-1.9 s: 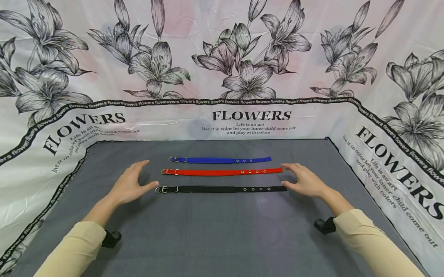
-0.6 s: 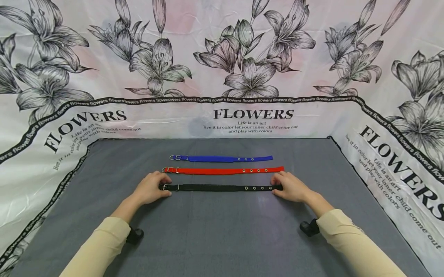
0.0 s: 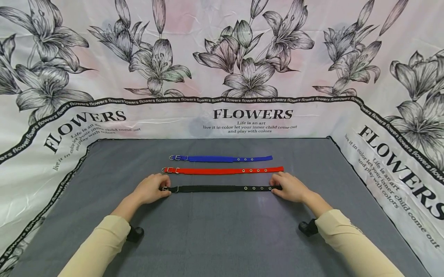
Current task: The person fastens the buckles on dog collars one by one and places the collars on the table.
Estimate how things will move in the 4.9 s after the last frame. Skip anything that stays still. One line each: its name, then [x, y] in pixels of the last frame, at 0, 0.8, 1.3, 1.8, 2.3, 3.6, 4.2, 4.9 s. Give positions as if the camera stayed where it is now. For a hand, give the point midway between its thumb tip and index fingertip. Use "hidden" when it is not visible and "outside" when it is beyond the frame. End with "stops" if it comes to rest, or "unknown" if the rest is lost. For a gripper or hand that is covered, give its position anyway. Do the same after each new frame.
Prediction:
black dog collar: [221, 189] [219, 181] [218, 179] [217, 178] [216, 196] [216, 212] stops
left hand: [174, 190] [169, 183] [167, 177] [171, 172] [176, 169] [193, 165] [199, 166] [208, 167]
right hand: [274, 188] [274, 179] [274, 173] [270, 164] [260, 164] [236, 166] [233, 170] [225, 174]

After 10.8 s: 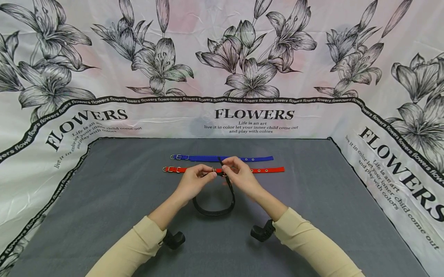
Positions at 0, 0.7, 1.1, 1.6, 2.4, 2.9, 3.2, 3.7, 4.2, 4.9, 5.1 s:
left hand: [220, 172] [218, 171] [218, 170] [219, 172] [217, 170] [210, 161] [208, 162] [209, 164] [210, 163] [218, 172] [219, 172]
right hand: [226, 165] [226, 171] [226, 174] [224, 175] [223, 176] [225, 175] [223, 173] [221, 173] [220, 174] [224, 170] [224, 169]

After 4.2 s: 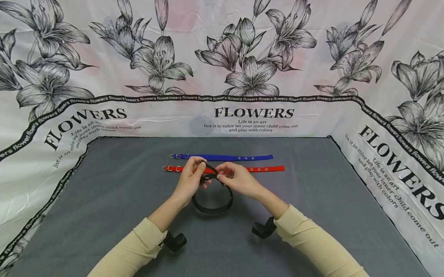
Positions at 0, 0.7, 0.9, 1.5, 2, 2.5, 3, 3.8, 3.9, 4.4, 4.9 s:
left hand: [210, 162] [217, 171] [219, 171] [222, 171] [221, 173] [218, 172] [218, 170] [217, 168] [217, 168] [220, 171] [216, 169]
right hand: [219, 174] [224, 169] [224, 168] [224, 168] [223, 169] [227, 165] [226, 169] [226, 168] [226, 165] [224, 160] [222, 164]

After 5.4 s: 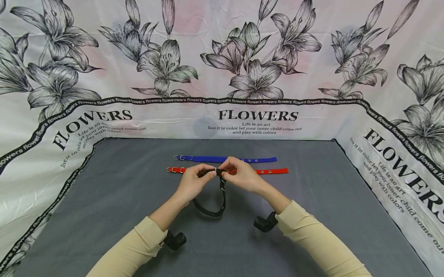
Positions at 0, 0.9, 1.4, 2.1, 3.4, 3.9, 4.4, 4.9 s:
black dog collar: [209, 213] [209, 214] [209, 214] [210, 212] [207, 206] [205, 205] [197, 208] [184, 209]
left hand: [220, 170] [220, 172] [220, 172] [220, 170] [209, 164] [202, 168] [189, 179] [175, 181]
right hand: [225, 172] [223, 174] [223, 173] [225, 173] [223, 183] [222, 179] [214, 181] [202, 183]

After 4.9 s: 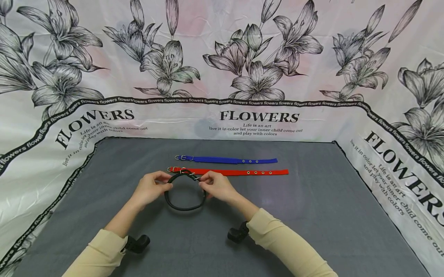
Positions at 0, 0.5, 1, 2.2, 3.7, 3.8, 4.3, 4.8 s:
black dog collar: [185, 209] [173, 210] [165, 211] stops
left hand: [176, 181] [166, 183] [158, 185] [156, 176] [192, 163] [193, 164] [195, 167] [194, 170]
right hand: [203, 183] [191, 184] [184, 185] [198, 174] [257, 164] [260, 164] [269, 169] [270, 173]

